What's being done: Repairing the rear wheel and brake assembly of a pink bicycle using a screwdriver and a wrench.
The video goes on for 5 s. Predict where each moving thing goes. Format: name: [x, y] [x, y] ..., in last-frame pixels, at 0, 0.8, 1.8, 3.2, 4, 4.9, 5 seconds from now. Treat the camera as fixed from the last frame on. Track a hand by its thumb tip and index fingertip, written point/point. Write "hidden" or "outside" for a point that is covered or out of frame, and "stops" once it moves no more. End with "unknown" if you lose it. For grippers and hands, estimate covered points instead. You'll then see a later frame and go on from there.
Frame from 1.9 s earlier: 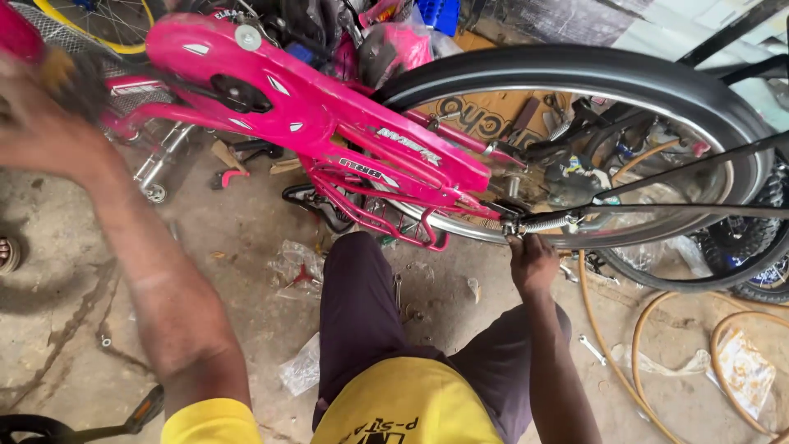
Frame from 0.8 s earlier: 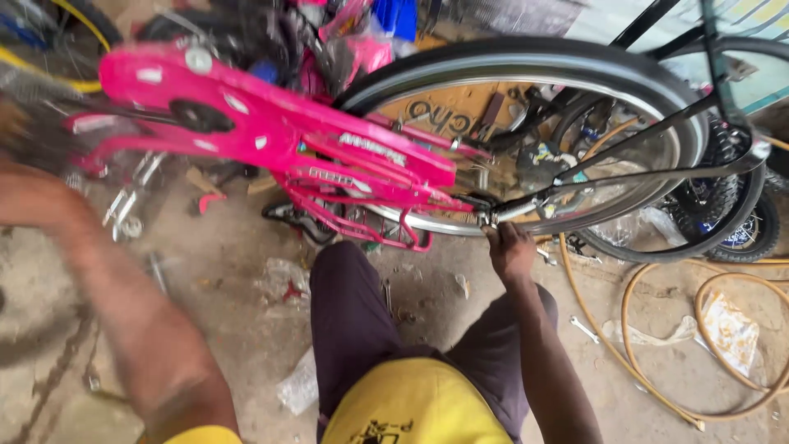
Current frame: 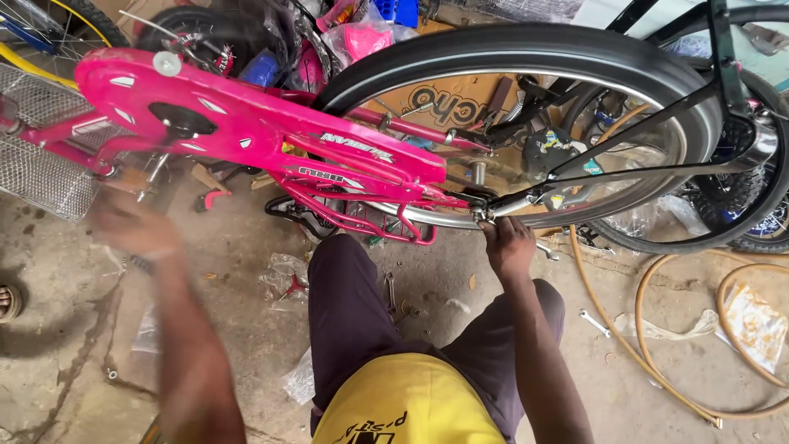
silver wrench: [486, 223] [482, 223] [527, 273] [519, 272] [496, 270] [477, 282] [476, 281]
black bicycle pedal: [121, 191] [283, 206] [117, 114] hidden [165, 155] [152, 145] [152, 145]
bicycle rear wheel with black tire: [512, 130] [509, 130] [515, 146] hidden [532, 158] [509, 137] [509, 137]
left hand: [158, 176]/[111, 191] [266, 213]/[243, 204] [136, 140]/[118, 138] unknown
right hand: [481, 221]/[496, 227] [478, 223]/[493, 227] [535, 255]/[527, 258] [517, 261]/[512, 260] [492, 265]/[488, 264] [476, 285]/[472, 287] [475, 285]/[471, 286]

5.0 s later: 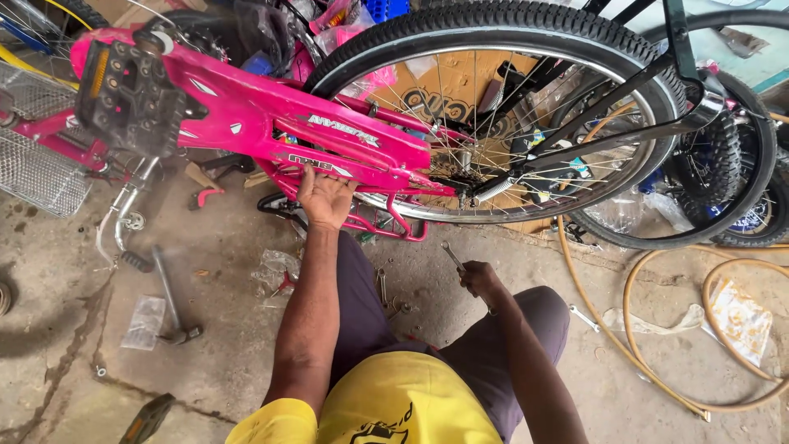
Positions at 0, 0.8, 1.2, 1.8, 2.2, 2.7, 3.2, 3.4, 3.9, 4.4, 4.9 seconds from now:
pink bicycle: [281, 121] [309, 127] [304, 127] [301, 130] [312, 129] [304, 136] [313, 123] [311, 123] [303, 123] [305, 121] [313, 127]
silver wrench: [461, 269] [470, 228] [464, 216] [463, 221] [472, 219] [455, 233] [436, 207] [427, 213] [504, 217] [504, 217] [425, 214]
left hand: [303, 164]/[329, 146] [362, 88]/[323, 59] [359, 88]/[316, 74] [360, 89]/[321, 70] [370, 101]/[322, 59] [364, 95]/[320, 77] [363, 91]/[321, 73] [362, 89]/[322, 68] [361, 83]/[314, 65] [359, 87]/[318, 68] [369, 92]/[320, 72]
right hand: [460, 271]/[456, 273] [468, 222]/[464, 228] [466, 213]/[457, 222] [464, 213]/[451, 225] [473, 216]/[464, 227] [459, 226]/[443, 239] [453, 209]/[429, 209] [457, 211]/[432, 211] [583, 235]/[587, 217] [654, 194]/[663, 190] [439, 225]/[430, 227]

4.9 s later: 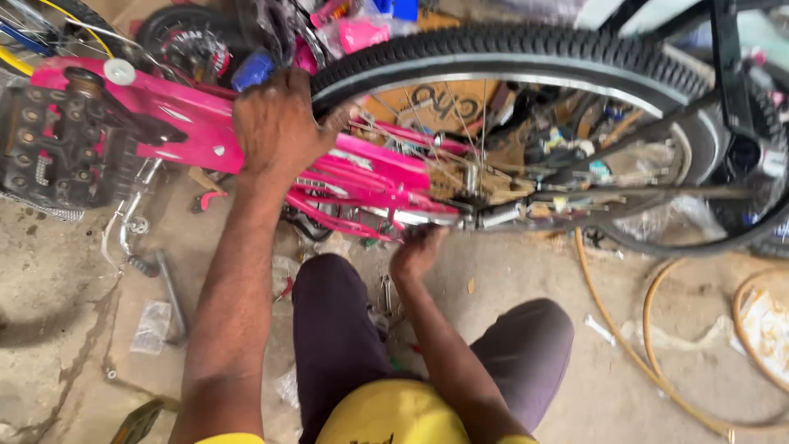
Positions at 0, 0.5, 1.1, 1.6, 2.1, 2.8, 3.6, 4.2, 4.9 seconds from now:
silver wrench: [425, 231] [494, 229] [481, 244] [465, 233] [502, 231] [462, 231] [458, 232] [505, 229] [463, 233]
bicycle rear wheel with black tire: [508, 133] [504, 128] [510, 135] [508, 132] [497, 128] [488, 124] [508, 130] [501, 132] [498, 126]
right hand: [441, 239]/[433, 239] [485, 231]/[501, 235] [475, 240]/[475, 241] [472, 237]/[469, 232] [478, 226]/[496, 225] [459, 245]/[456, 244] [464, 242]/[468, 232] [500, 237]/[521, 245] [467, 238]/[460, 245]

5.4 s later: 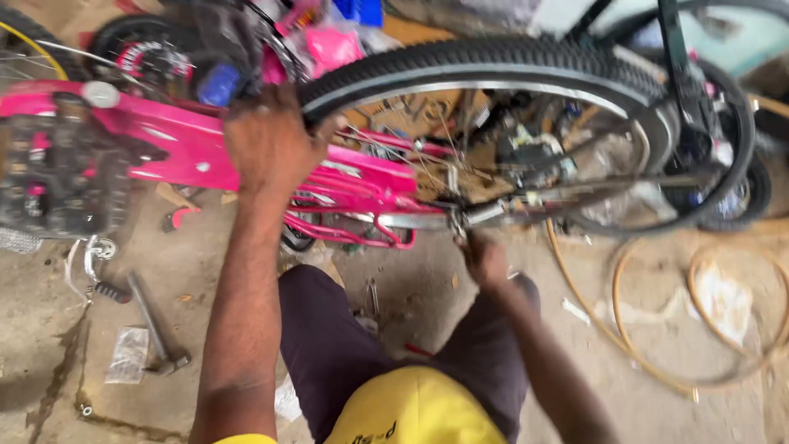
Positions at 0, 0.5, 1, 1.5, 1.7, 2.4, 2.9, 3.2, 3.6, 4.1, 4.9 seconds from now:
pink bicycle: [277, 166] [282, 160] [286, 157] [289, 146] [292, 164] [263, 158] [263, 158] [263, 158] [263, 158] [332, 181] [301, 174]
silver wrench: [465, 234] [477, 220] [477, 220] [470, 250] [469, 245] [468, 223] [475, 226] [477, 229] [468, 239] [451, 249] [464, 233]
black bicycle pedal: [62, 175] [62, 175] [62, 175] [62, 175] [62, 175] [62, 175] [197, 209] [235, 218] [254, 217] [243, 215] [225, 212]
bicycle rear wheel with black tire: [483, 136] [484, 124] [480, 126] [478, 140] [477, 147] [472, 127] [470, 136] [466, 144] [465, 149] [408, 178] [461, 143]
left hand: [339, 119]/[286, 94] [336, 115]/[283, 101] [345, 113]/[283, 99] [333, 123]/[287, 93] [333, 130]/[286, 105] [232, 143]/[173, 107] [32, 184]/outside [259, 218]/[231, 213] [282, 217]/[229, 197] [322, 151]/[279, 104] [344, 107]/[293, 73]
right hand: [459, 236]/[466, 243] [465, 229]/[477, 223] [466, 223]/[474, 224] [472, 256]/[468, 248] [412, 236]/[408, 234] [469, 232]/[471, 227] [462, 229]/[470, 230] [459, 229]/[467, 228] [460, 246]/[474, 247] [466, 259]/[456, 242] [465, 245]/[463, 236]

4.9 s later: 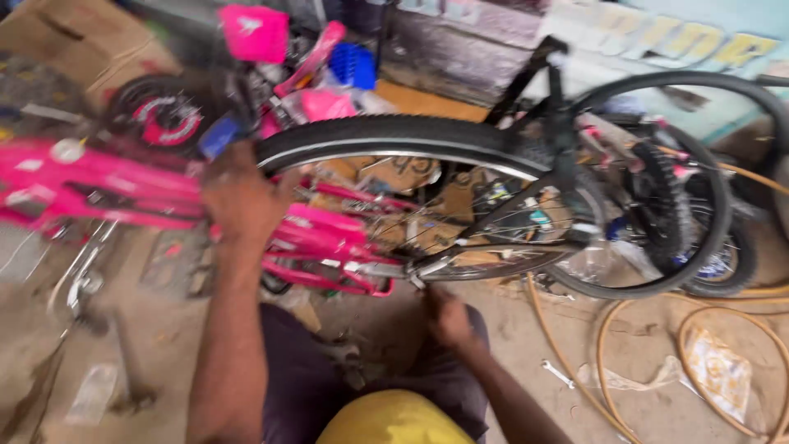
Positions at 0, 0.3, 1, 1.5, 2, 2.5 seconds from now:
pink bicycle: [253, 224] [241, 223] [250, 202] [244, 211] [245, 201] [260, 196]
silver wrench: [423, 286] [439, 280] [415, 296] [425, 276] [432, 270] [435, 268]
bicycle rear wheel with black tire: [425, 200] [445, 197] [443, 212] [439, 174] [448, 177] [453, 175]
left hand: [295, 168]/[247, 140] [302, 165]/[250, 147] [293, 164]/[248, 146] [299, 154]/[247, 139] [304, 151]/[246, 128] [299, 147]/[253, 136]
right hand: [423, 297]/[421, 288] [423, 283]/[431, 282] [403, 304]/[403, 301] [422, 287]/[420, 281] [423, 272]/[431, 268] [424, 268]/[429, 266]

